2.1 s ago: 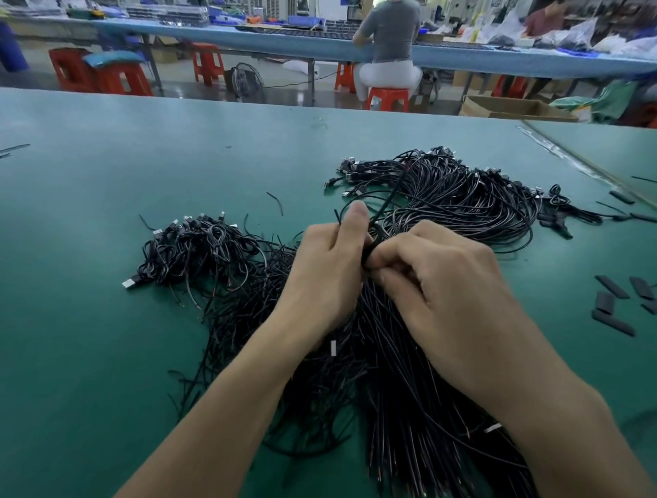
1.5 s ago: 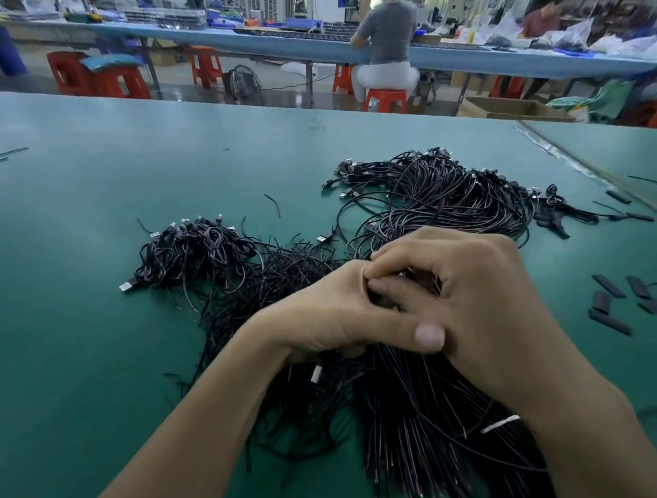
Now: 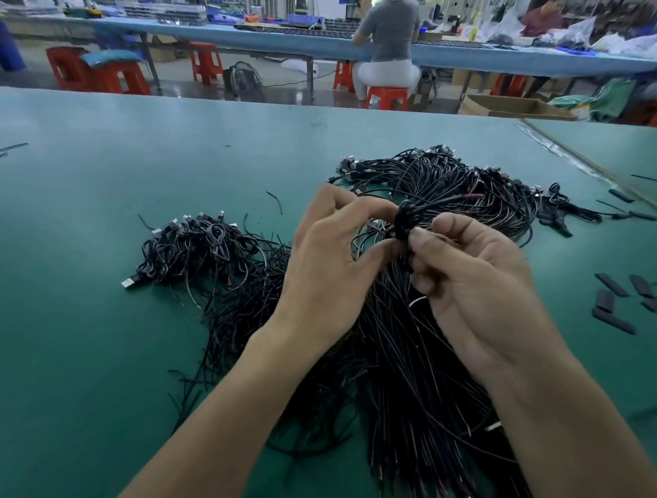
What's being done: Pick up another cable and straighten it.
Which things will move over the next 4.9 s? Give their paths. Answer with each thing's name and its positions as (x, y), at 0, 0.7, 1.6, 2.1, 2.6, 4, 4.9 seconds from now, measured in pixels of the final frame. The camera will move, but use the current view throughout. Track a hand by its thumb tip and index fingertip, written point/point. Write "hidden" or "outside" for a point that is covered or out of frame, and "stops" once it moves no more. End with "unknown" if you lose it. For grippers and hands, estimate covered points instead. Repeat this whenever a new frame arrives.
black USB cable: (404, 223) (402, 227) (405, 237) (397, 247) (404, 237) (415, 281) (399, 236)
left hand: (401, 240)/(404, 204) (400, 249)/(388, 216) (420, 261)/(404, 223) (403, 254)/(415, 239) (409, 263)/(400, 206) (382, 274)/(429, 275) (407, 259)/(411, 245)
right hand: (407, 233)/(433, 226) (400, 246)/(414, 243) (407, 243)/(437, 243) (402, 249)/(428, 245) (406, 250)/(441, 251) (411, 244)/(457, 249) (394, 258)/(433, 258)

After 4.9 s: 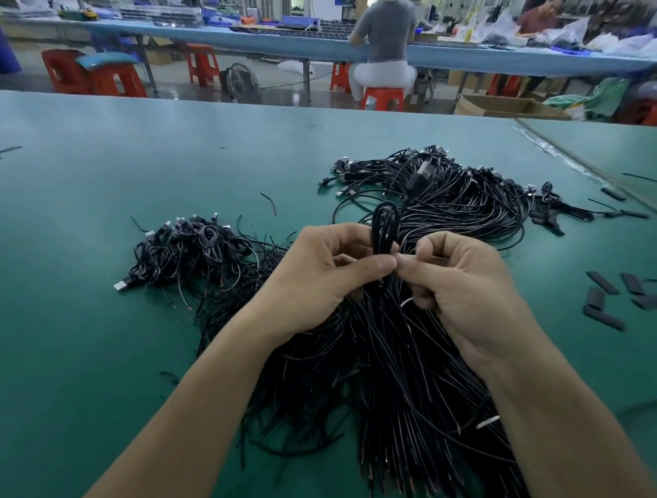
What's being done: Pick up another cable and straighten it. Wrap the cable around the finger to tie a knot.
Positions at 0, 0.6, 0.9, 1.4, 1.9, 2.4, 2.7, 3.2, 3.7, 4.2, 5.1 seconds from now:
black USB cable: (384, 236) (209, 221) (211, 226) (207, 229) (207, 229) hidden hidden hidden hidden hidden hidden
black USB cable: hidden hidden hidden hidden (307, 284) (387, 282) (388, 282) (346, 301) (319, 244) (370, 245) (401, 199)
left hand: (395, 259)/(400, 245) (212, 224)/(194, 210) (222, 232)/(209, 206) (356, 279)/(371, 227) (279, 193)/(324, 241) (381, 260)/(352, 279) (346, 281)/(361, 273) (357, 233)/(367, 245) (299, 167)/(328, 245) (374, 225)/(352, 257) (415, 229)/(372, 291)
right hand: (384, 258)/(421, 258) (369, 304)/(377, 300) (370, 289)/(378, 275) (387, 276)/(380, 278) (374, 318)/(374, 331) (405, 319)/(370, 276) (377, 236)/(373, 312) (367, 358)/(370, 387) (382, 283)/(391, 316) (386, 301)/(370, 224) (444, 220)/(425, 235)

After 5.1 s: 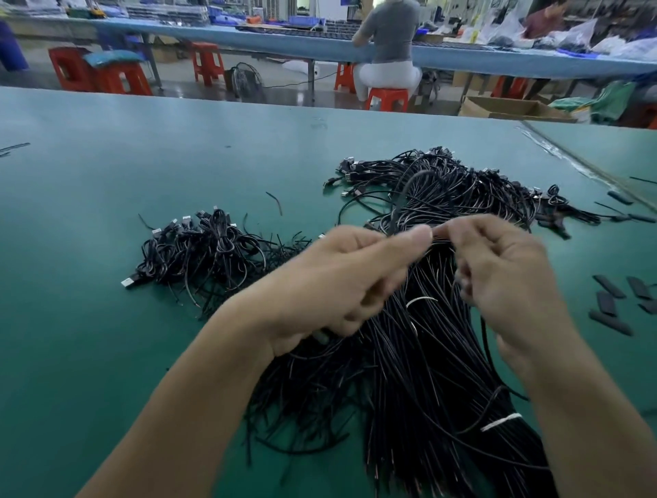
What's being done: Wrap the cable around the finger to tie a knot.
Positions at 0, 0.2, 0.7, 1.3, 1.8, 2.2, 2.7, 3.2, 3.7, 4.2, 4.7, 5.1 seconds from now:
black USB cable: (411, 200) (370, 252) (360, 294) (353, 258) (358, 285) (336, 251) (368, 270) (358, 297) (386, 310) (349, 236) (343, 237) (342, 217)
left hand: (425, 230)/(381, 291) (392, 194)/(400, 253) (376, 240)/(401, 283) (352, 181)/(411, 191) (396, 242)/(388, 299) (333, 182)/(378, 193) (400, 227)/(378, 285) (397, 239)/(367, 286) (402, 208)/(428, 272) (351, 194)/(344, 271) (342, 203)/(312, 248) (326, 174)/(329, 250)
right hand: (452, 221)/(434, 236) (376, 276)/(368, 293) (380, 282)/(375, 298) (365, 267)/(366, 303) (387, 248)/(410, 257) (363, 279)/(371, 314) (401, 264)/(410, 261) (394, 262)/(400, 268) (397, 241)/(400, 246) (428, 211)/(411, 241) (345, 322)/(360, 337) (399, 264)/(394, 283)

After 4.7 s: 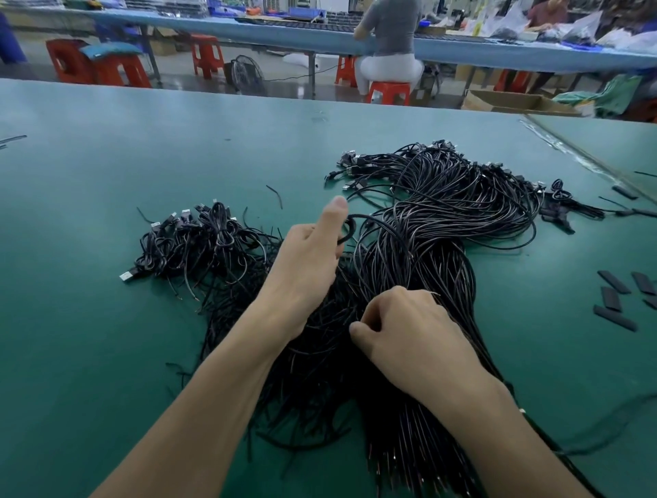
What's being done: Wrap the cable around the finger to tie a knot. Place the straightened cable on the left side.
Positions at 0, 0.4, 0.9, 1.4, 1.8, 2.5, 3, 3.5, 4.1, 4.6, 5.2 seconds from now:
black USB cable: (346, 230) (345, 209) (379, 233) (363, 262) (380, 271) (393, 300) (396, 254) (427, 243) (412, 217) (388, 251) (414, 267)
black twist tie: hidden hidden (327, 210) (364, 254) (376, 240) hidden hidden hidden hidden hidden hidden
left hand: (344, 195)/(313, 241) (329, 165)/(331, 243) (376, 190)/(375, 252) (366, 206)/(353, 268) (448, 295)/(428, 313) (419, 322)/(402, 317) (409, 221)/(406, 236) (399, 237)/(431, 226) (408, 239)/(392, 239) (402, 213)/(393, 195) (436, 271)/(411, 270)
right hand: (347, 317)/(362, 332) (403, 258)/(398, 277) (395, 242)/(385, 241) (367, 252)/(363, 262) (378, 257)/(375, 252) (375, 283)/(376, 268) (412, 225)/(427, 223) (416, 229)/(457, 224) (408, 235)/(445, 227) (383, 260)/(414, 255) (416, 233)/(467, 235)

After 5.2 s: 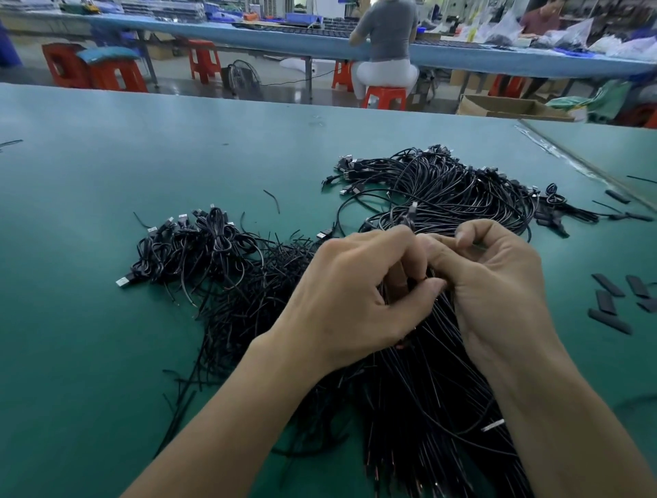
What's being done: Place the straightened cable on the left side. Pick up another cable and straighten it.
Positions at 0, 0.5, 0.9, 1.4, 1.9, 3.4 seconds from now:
black USB cable: (411, 272) (400, 222) (366, 269) (401, 247) (409, 231) (209, 226)
left hand: (433, 276)/(408, 275) (399, 267)/(405, 263) (393, 214)/(410, 248) (435, 277)/(435, 289) (412, 226)/(392, 287) (204, 239)/(181, 217)
right hand: (413, 238)/(463, 240) (396, 240)/(438, 241) (366, 277)/(398, 272) (405, 245)/(449, 254) (404, 241)/(445, 241) (371, 307)/(381, 322)

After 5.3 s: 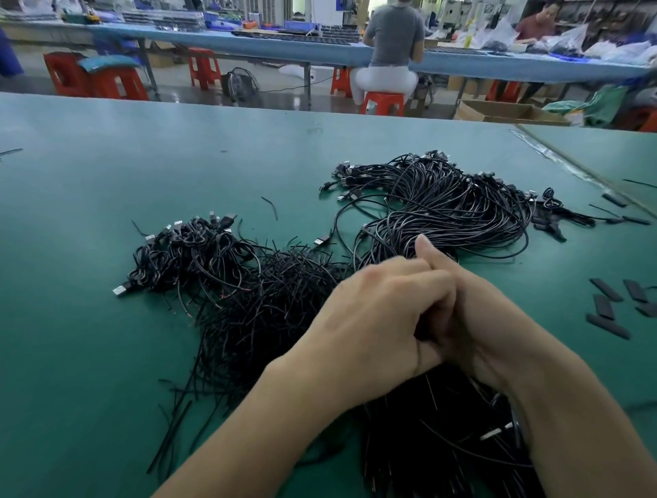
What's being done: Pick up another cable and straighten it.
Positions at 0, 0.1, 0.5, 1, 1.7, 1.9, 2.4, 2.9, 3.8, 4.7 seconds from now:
black USB cable: (431, 329) (442, 323) (387, 320) (372, 286) (429, 206) (403, 218) (409, 251) (375, 276) (363, 266) (342, 273)
left hand: (449, 339)/(437, 317) (435, 323)/(407, 289) (405, 339)/(409, 267) (364, 214)/(339, 255) (401, 238)/(406, 291) (392, 269)/(417, 290) (436, 265)/(462, 323) (386, 237)/(426, 262) (361, 203)/(400, 217) (328, 205)/(366, 225)

